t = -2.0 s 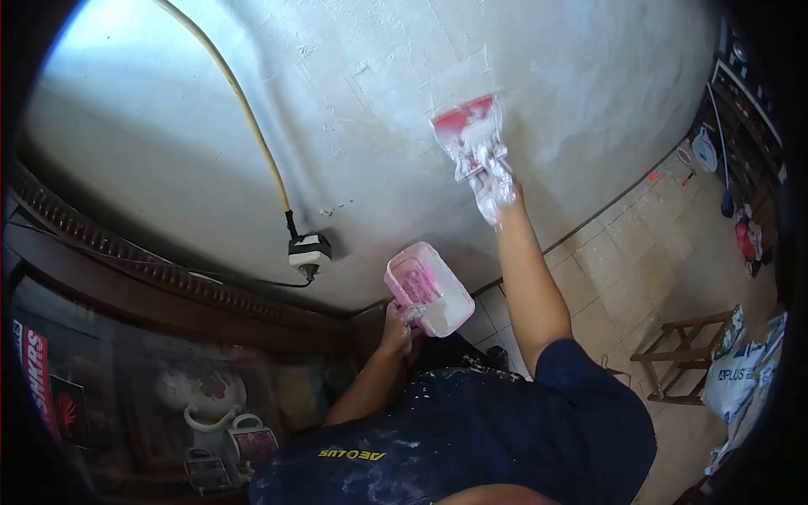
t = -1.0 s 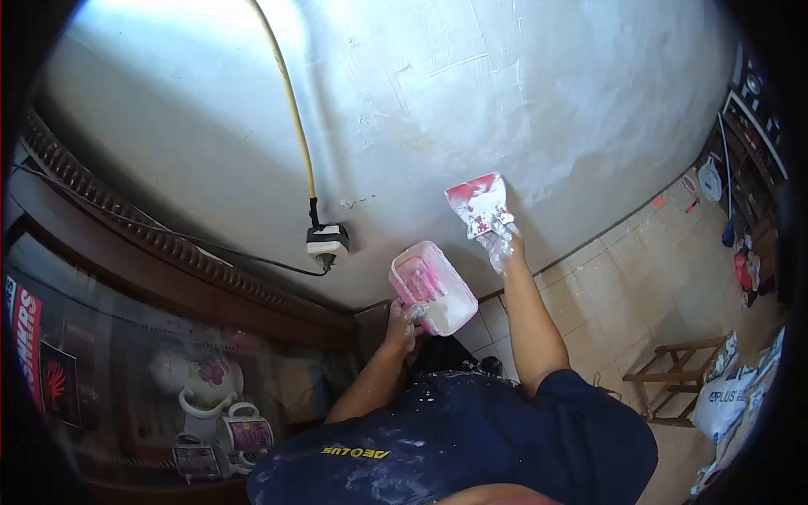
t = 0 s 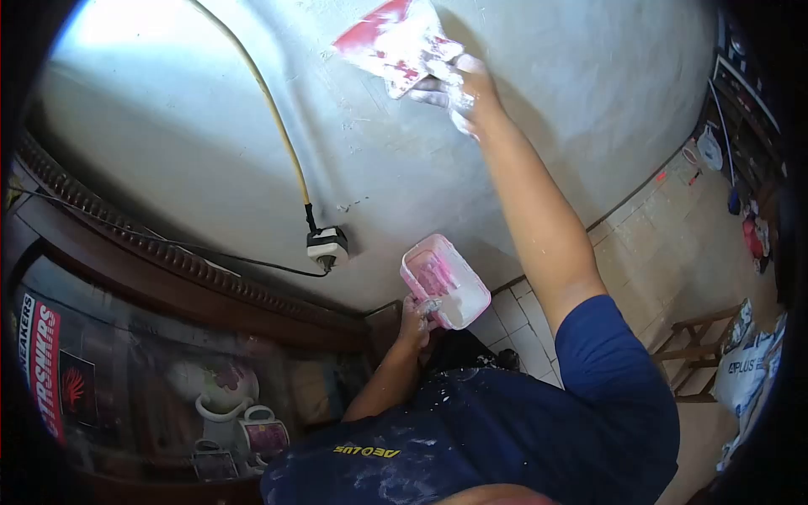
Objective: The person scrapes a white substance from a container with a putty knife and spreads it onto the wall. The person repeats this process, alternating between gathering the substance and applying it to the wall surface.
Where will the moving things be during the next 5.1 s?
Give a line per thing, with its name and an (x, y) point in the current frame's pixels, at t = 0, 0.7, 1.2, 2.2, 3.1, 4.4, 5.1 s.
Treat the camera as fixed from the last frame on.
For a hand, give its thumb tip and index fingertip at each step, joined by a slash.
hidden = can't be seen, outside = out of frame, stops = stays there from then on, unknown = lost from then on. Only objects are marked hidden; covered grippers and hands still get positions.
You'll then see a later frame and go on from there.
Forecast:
red putty knife: (394, 43) (463, 63) (496, 80) outside (498, 179) outside outside
pink plastic putty container: (444, 282) (441, 284) (436, 279) (437, 281) (436, 276) (429, 259) (437, 269)
left hand: (434, 300)/(428, 291) (429, 302)/(423, 293) (424, 299)/(419, 289) (422, 300)/(423, 290) (425, 298)/(425, 286) (421, 282)/(416, 273) (424, 295)/(419, 281)
right hand: (425, 60)/(422, 54) (485, 84)/(481, 76) (526, 100)/(514, 91) (421, 15)/(418, 13) (518, 190)/(514, 183) outside/(494, 1) outside

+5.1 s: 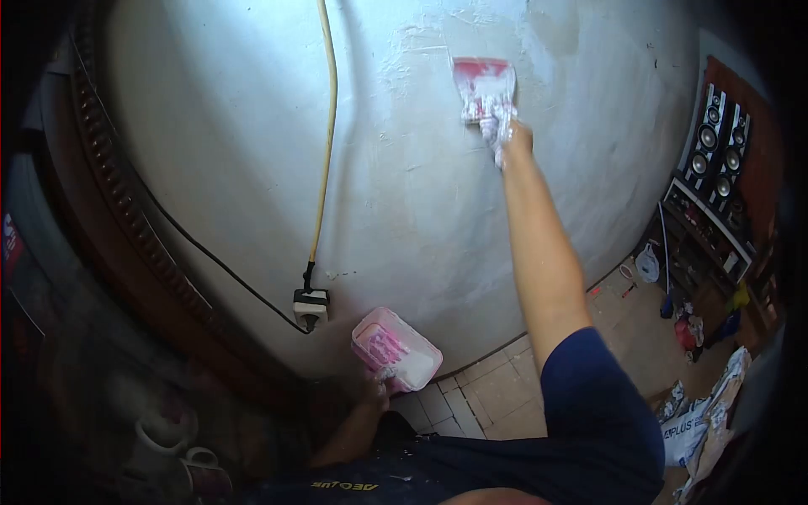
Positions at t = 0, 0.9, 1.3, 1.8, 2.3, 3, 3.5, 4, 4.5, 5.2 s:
red putty knife: (485, 88) (497, 169) (520, 113) (458, 278) (469, 83) (453, 54) (457, 333) (476, 361) (563, 348) (531, 356)
pink plastic putty container: (396, 348) (399, 356) (401, 350) (388, 353) (385, 350) (384, 347) (386, 347) (443, 314) (477, 310) (497, 316)
left hand: (382, 369)/(376, 356) (391, 376)/(389, 362) (395, 371)/(390, 355) (382, 374)/(377, 360) (372, 370)/(373, 357) (372, 365)/(375, 355) (375, 365)/(375, 353) (441, 331)/(436, 321) (474, 329)/(459, 317) (496, 339)/(479, 314)
right hand: (498, 109)/(493, 113) (501, 189)/(500, 188) (536, 140)/(530, 135) (475, 289)/(472, 283) (491, 110)/(484, 111) (476, 55)/(471, 56) (472, 350)/(463, 344) (496, 367)/(491, 358) (562, 351)/(551, 353) (544, 332)/(543, 330)

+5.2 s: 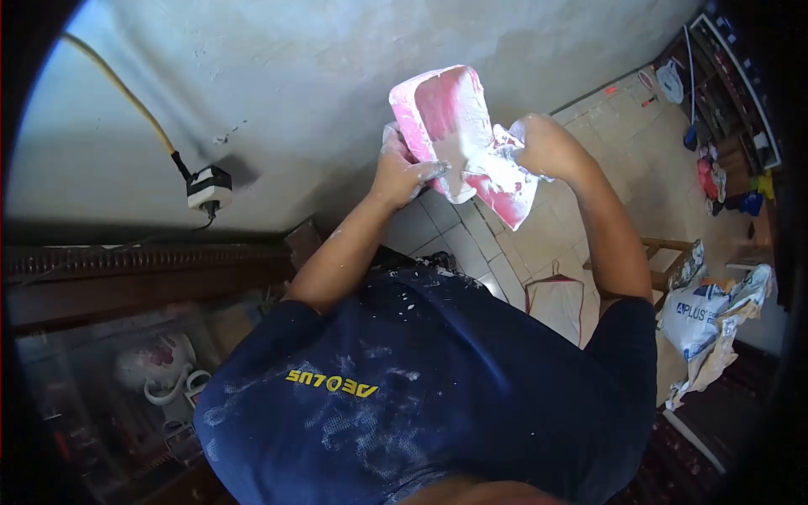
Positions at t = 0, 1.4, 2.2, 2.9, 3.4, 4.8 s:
red putty knife: (505, 187) (458, 215) (439, 211) (441, 198) (418, 223) (440, 111)
pink plastic putty container: (443, 128) (389, 167) (377, 166) (368, 167) (367, 179) (362, 154)
left hand: (445, 165)/(418, 127) (386, 187)/(372, 175) (391, 199)/(358, 173) (380, 200)/(351, 178) (382, 214)/(350, 188) (353, 186)/(347, 165)
right hand: (523, 152)/(524, 148) (460, 186)/(454, 185) (449, 178)/(453, 173) (452, 166)/(454, 166) (427, 192)/(430, 188) (488, 143)/(457, 110)

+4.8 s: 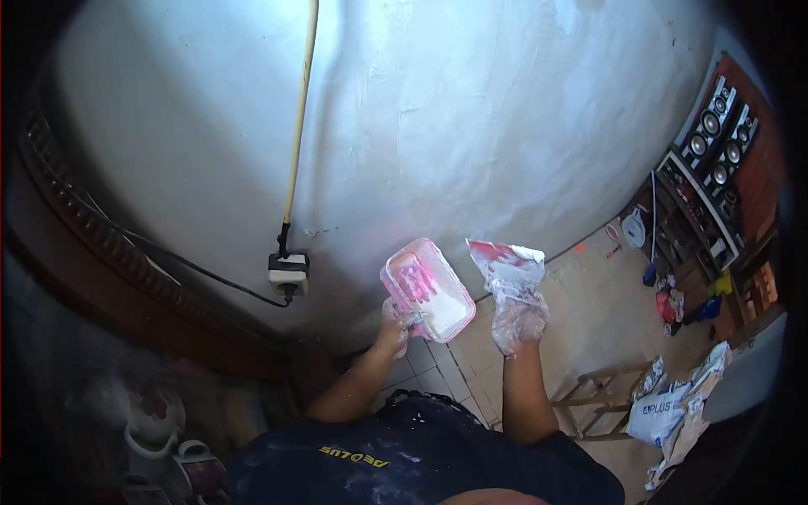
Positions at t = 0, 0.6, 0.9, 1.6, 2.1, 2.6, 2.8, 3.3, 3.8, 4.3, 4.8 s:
red putty knife: (508, 269) (499, 172) (484, 154) (459, 213) (490, 95) (506, 46) (470, 151) (501, 30) (457, 221) (443, 202) (449, 82)
pink plastic putty container: (428, 289) (405, 303) (400, 308) (400, 318) (398, 320) (401, 319) (399, 322) (399, 321) (395, 318) stops
left hand: (418, 312)/(409, 295) (400, 325)/(392, 312) (393, 333)/(386, 317) (390, 341)/(381, 322) (384, 339)/(375, 324) (389, 340)/(381, 322) (387, 342)/(381, 324) (385, 341)/(379, 323) (382, 338)/(379, 322) (378, 341)/(373, 325) (375, 340)/(371, 325)
right hand: (538, 292)/(514, 269) (509, 199)/(508, 185) (489, 172)/(486, 166) (472, 225)/(465, 215) (496, 124)/(488, 119) (521, 74)/(509, 69) (478, 169)/(475, 163) (522, 55)/(510, 46) (479, 234)/(468, 222) (454, 219)/(448, 209) (471, 114)/(465, 105)

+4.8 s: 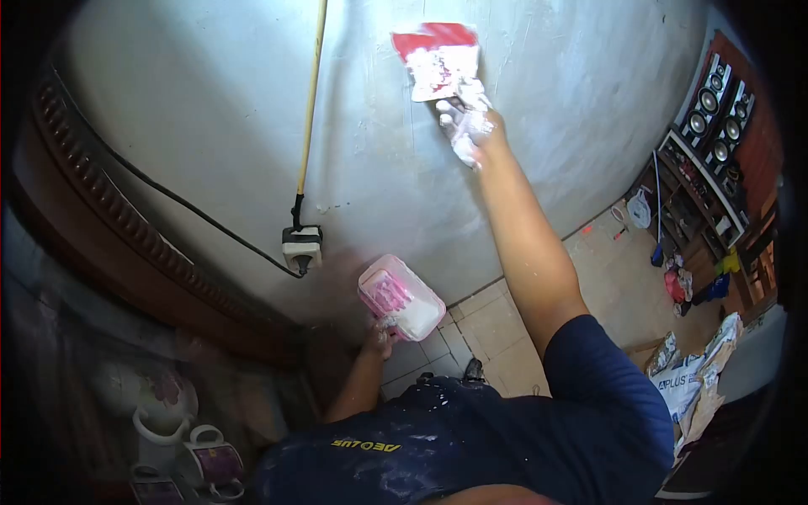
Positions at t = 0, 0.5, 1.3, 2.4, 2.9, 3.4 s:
red putty knife: (439, 59) (475, 268) (443, 293) (451, 301) (466, 288) (465, 298)
pink plastic putty container: (401, 298) (389, 293) (418, 284) (424, 294) (411, 291) (406, 283)
left hand: (387, 316)/(383, 303) (376, 311)/(371, 296) (417, 313)/(409, 283) (424, 321)/(408, 290) (416, 319)/(400, 291) (407, 309)/(393, 289)
right hand: (461, 85)/(456, 79) (487, 281)/(483, 289) (460, 310)/(462, 302) (471, 320)/(465, 308) (491, 301)/(485, 294) (495, 314)/(482, 318)

